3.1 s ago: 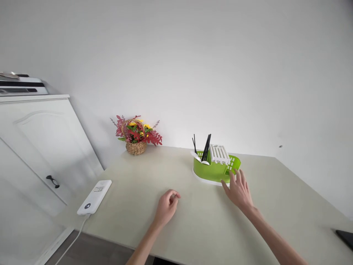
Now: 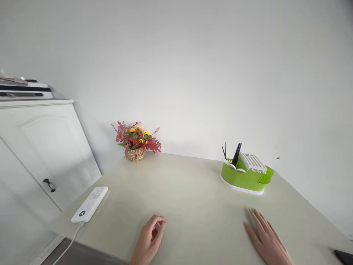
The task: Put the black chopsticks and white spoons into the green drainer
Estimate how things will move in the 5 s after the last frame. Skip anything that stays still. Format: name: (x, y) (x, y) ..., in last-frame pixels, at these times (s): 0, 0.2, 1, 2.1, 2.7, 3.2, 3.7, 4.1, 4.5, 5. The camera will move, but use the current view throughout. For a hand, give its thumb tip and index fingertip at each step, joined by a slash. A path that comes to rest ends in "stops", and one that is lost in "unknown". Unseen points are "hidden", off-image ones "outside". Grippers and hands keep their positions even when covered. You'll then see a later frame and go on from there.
green drainer basket: (246, 177) (246, 177) (237, 180) (201, 195) stops
bunch of black chopsticks: (236, 155) (236, 155) (236, 155) (236, 155) (196, 172) (189, 164) (158, 163) (145, 181) (127, 207) (124, 212)
left hand: (165, 224)/(167, 228) (165, 223)/(166, 228) (168, 224)/(168, 237) (186, 158)/(182, 161) (194, 160)/(191, 164) (178, 141)/(178, 147) (140, 148)/(143, 146) unknown
right hand: (249, 228)/(251, 209) (255, 209)/(263, 195) (240, 196)/(246, 183) (208, 214)/(210, 198) (210, 213)/(210, 197) (211, 215)/(210, 198) stops

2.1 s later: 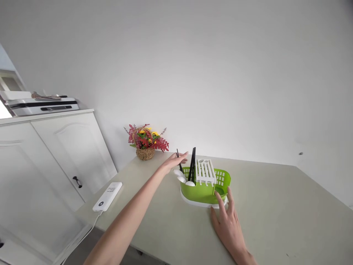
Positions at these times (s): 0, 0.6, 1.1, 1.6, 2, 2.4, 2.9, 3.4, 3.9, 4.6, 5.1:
bunch of black chopsticks: (192, 166) (192, 164) (183, 154) (161, 157) (151, 173) (135, 196) (133, 201) (134, 201) (135, 201) (141, 194) (141, 194)
left hand: (188, 153)/(186, 157) (198, 154)/(196, 159) (180, 137)/(181, 143) (147, 145)/(150, 143) unknown

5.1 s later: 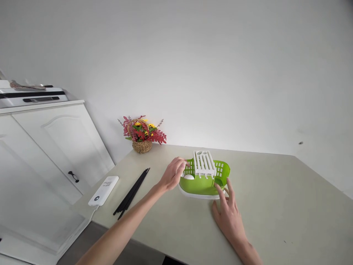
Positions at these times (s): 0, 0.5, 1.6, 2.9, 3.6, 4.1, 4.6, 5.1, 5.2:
white spoon: (180, 165) (183, 163) hidden (151, 185) (145, 192) (145, 193) (149, 185) stops

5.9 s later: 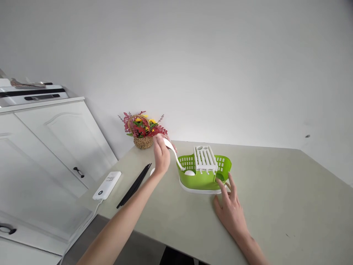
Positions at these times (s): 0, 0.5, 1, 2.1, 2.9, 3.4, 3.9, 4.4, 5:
green drainer basket: (204, 174) (204, 175) (205, 175) (205, 175) (205, 174) (205, 174) (205, 173) (188, 165) (164, 152)
white spoon: (174, 152) (152, 179) (159, 173) (156, 180) stops
white spoon: (190, 173) (190, 173) (190, 173) (190, 173) (156, 163) (161, 188) (161, 190) (157, 192) (157, 192)
left hand: (161, 136)/(166, 140) (165, 157)/(163, 159) (167, 175)/(165, 171) (177, 168)/(179, 164) (148, 154)/(152, 155) (166, 179)/(166, 179) (167, 179)/(167, 180) (173, 200)/(177, 198) (177, 212)/(181, 213)
right hand: (219, 196)/(216, 181) (219, 197)/(216, 181) (219, 197)/(217, 181) (219, 197)/(217, 180) (220, 197)/(217, 180) (220, 196)/(217, 181) (219, 196)/(217, 180) (206, 189)/(199, 172) (178, 168)/(171, 156)

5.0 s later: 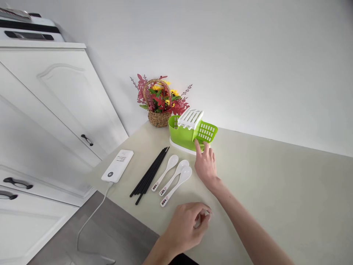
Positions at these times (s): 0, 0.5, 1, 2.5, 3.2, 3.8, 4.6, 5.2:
right hand: (204, 158)/(196, 140) (228, 188)/(227, 165) (277, 248)/(279, 219) (269, 245)/(270, 219) (274, 247)/(272, 220) (269, 245)/(268, 219) stops

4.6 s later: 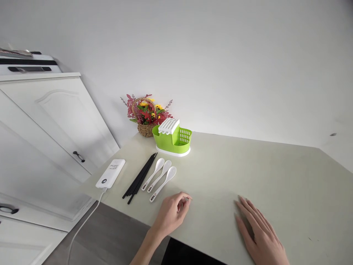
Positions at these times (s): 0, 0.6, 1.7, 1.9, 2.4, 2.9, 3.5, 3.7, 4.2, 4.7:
left hand: (190, 201)/(192, 204) (190, 201)/(192, 204) (190, 201)/(192, 204) (190, 201)/(192, 204) (190, 201)/(192, 204) (190, 202)/(192, 204) (174, 199)/(176, 199) (148, 186)/(148, 183) (142, 179)/(137, 178) (141, 179)/(139, 176)

